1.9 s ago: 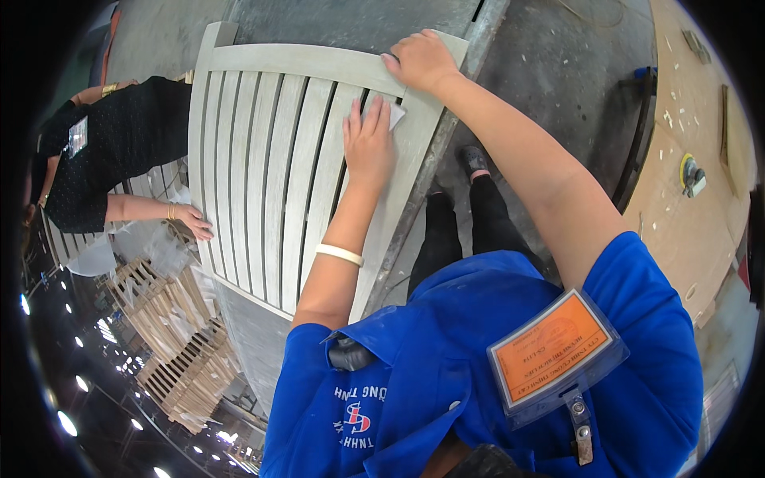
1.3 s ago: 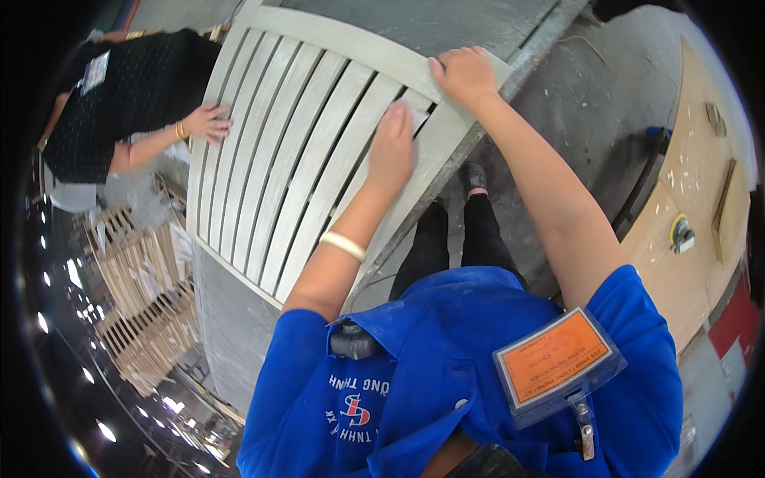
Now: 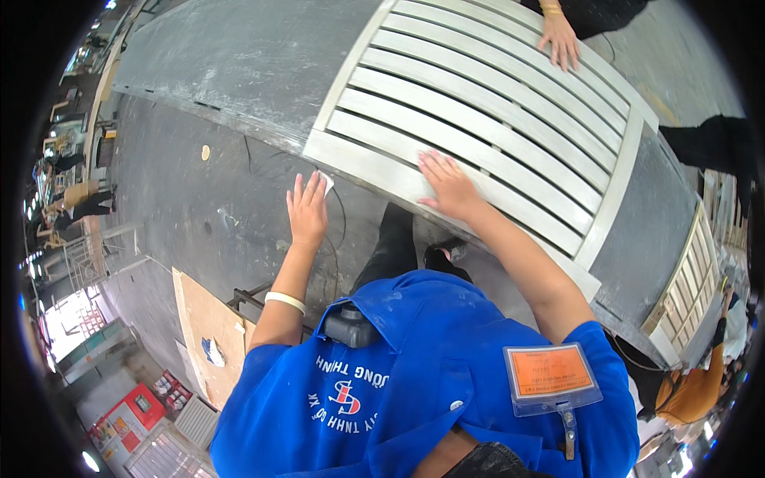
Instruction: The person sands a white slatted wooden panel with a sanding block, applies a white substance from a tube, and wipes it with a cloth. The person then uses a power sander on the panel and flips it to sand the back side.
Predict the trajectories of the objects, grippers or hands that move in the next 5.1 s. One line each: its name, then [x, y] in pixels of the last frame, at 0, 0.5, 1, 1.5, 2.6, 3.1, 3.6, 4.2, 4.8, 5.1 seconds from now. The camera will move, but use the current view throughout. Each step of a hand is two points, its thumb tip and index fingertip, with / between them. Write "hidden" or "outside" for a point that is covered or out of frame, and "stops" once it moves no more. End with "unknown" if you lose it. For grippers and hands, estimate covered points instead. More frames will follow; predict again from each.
folded white sandpaper: [323, 183] [283, 142] [321, 108] [319, 117] [291, 143] [266, 188] [347, 118] [377, 76] stops
left hand: [322, 200]/[323, 180] [284, 159]/[286, 141] [312, 120]/[320, 104] [317, 108]/[323, 94] [290, 152]/[289, 140] [270, 196]/[266, 185] [334, 112]/[346, 110] [335, 128]/[324, 121] stops
right hand: [419, 201]/[421, 161] [322, 167]/[338, 131] [398, 158]/[417, 126] [549, 206]/[580, 209] [428, 138]/[451, 112] [337, 114]/[357, 83] [360, 105]/[358, 107] [373, 98]/[369, 77] [379, 91]/[370, 76] [380, 89]/[369, 75]

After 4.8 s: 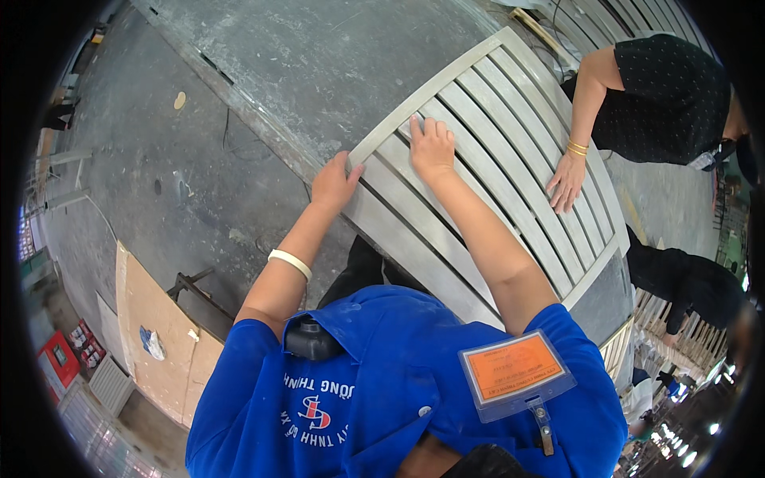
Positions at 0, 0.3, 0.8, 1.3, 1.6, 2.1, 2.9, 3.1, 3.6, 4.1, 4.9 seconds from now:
folded white sandpaper: [422, 123] [422, 123] [421, 129] [423, 120] [418, 122] [424, 133] [415, 132] [416, 135] [406, 128] [412, 127] [416, 118]
right hand: [419, 143]/[416, 122] [420, 141]/[416, 121] [425, 140]/[420, 121] [418, 137]/[416, 117] [418, 141]/[412, 119] [418, 145]/[413, 125] [413, 147]/[407, 126] [412, 149]/[407, 129] [405, 147]/[400, 126] [409, 148]/[407, 123] [418, 137]/[413, 115]

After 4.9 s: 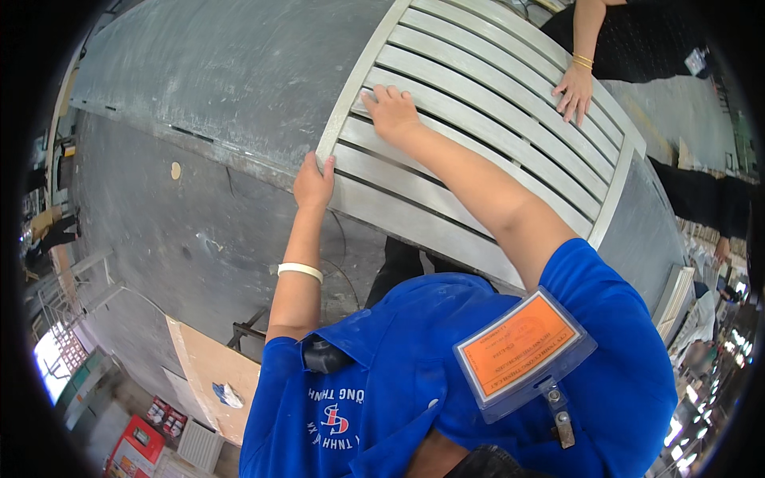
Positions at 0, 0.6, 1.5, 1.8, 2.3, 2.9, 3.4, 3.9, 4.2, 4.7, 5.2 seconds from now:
folded white sandpaper: [373, 98] [454, 145] [570, 227] [580, 239] [585, 259] [596, 291] [589, 227] [572, 212] [527, 270] [453, 320] [447, 317]
left hand: [331, 157]/[315, 155] [368, 144]/[349, 116] [413, 102]/[391, 69] [402, 89]/[371, 65] [504, 157]/[496, 122] [576, 232]/[585, 203] [549, 220]/[565, 200] [438, 156]/[455, 129] [396, 127]/[402, 95] [397, 124]/[403, 94] unknown
right hand: [382, 114]/[369, 96] [462, 161]/[451, 138] [564, 233]/[568, 218] [576, 246]/[582, 232] [594, 251]/[589, 241] [601, 285]/[599, 275] [592, 232]/[594, 221] [569, 200]/[575, 194] [529, 275]/[531, 267] [451, 318]/[455, 318] [443, 315]/[450, 313]

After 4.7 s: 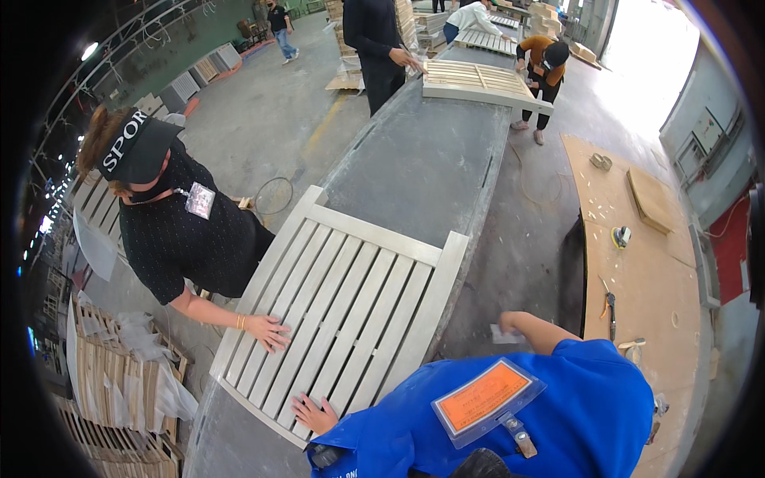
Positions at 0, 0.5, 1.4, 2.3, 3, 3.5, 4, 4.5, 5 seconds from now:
folded white sandpaper: [506, 333] [498, 344] [385, 239] [368, 260] [363, 263] [364, 277] [366, 265] [346, 312] [290, 422]
right hand: [503, 336]/[505, 331] [495, 349]/[495, 341] [392, 248]/[382, 243] [371, 269]/[366, 260] [369, 273]/[361, 263] [371, 281]/[364, 271] [374, 277]/[364, 266] [361, 313]/[343, 313] [299, 422]/[285, 428]

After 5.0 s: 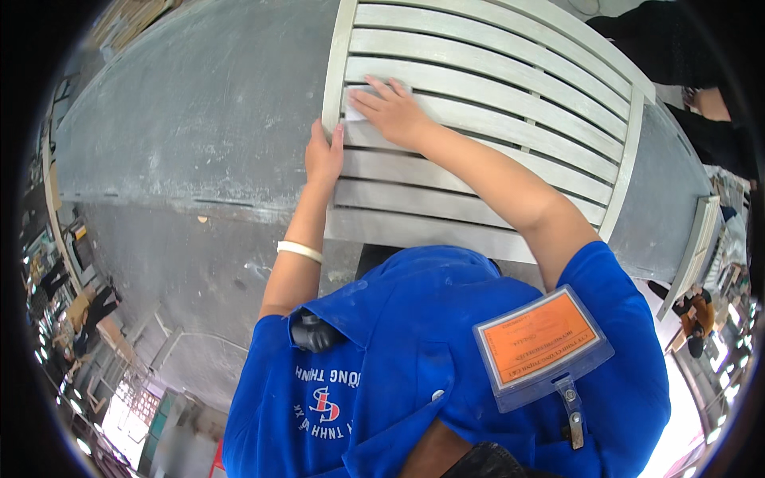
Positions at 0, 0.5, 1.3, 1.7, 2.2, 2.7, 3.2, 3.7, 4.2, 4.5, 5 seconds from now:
folded white sandpaper: [365, 103] [335, 102] [617, 181] [605, 190] [598, 178] [718, 304] [548, 238] [542, 257] [549, 280] [571, 279] [595, 313]
left hand: [339, 125]/[321, 120] [313, 130]/[301, 127] unknown
right hand: [373, 116]/[351, 99] [346, 122]/[335, 105] [607, 190]/[623, 173] [595, 199]/[614, 183] [589, 189]/[606, 173] [723, 298]/[723, 300] [553, 232]/[546, 224] [549, 258]/[550, 252] [550, 295]/[548, 285] [549, 326]/[547, 322] [464, 388]/[464, 387]

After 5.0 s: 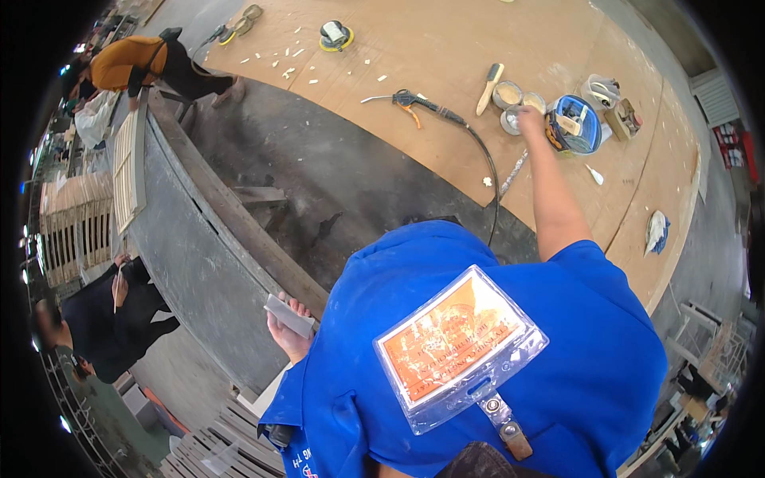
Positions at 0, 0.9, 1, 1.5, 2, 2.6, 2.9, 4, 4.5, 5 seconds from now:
folded white sandpaper: [289, 315] [331, 314] [340, 331] [372, 345] [389, 343] [388, 381] [371, 415] [355, 436] stops
small white glue tube: [594, 174] [594, 174] [594, 174] [592, 172] [633, 167] [487, 26] [294, 208] [284, 387] [288, 400] [289, 400]
left hand: [268, 312]/[281, 291] [314, 304]/[319, 293] [330, 322]/[329, 314] [366, 347]/[358, 342] [376, 343]/[373, 334] [380, 379]/[374, 372] [372, 415]/[365, 413] [360, 432]/[347, 436] stops
right hand: [517, 113]/[516, 109] [586, 204]/[584, 202] [599, 198]/[600, 195] [593, 176]/[594, 165] [616, 158]/[622, 164] [473, 36]/[475, 24] [306, 203]/[296, 181] [285, 384]/[282, 383] [285, 400]/[283, 402] [286, 400]/[284, 402]

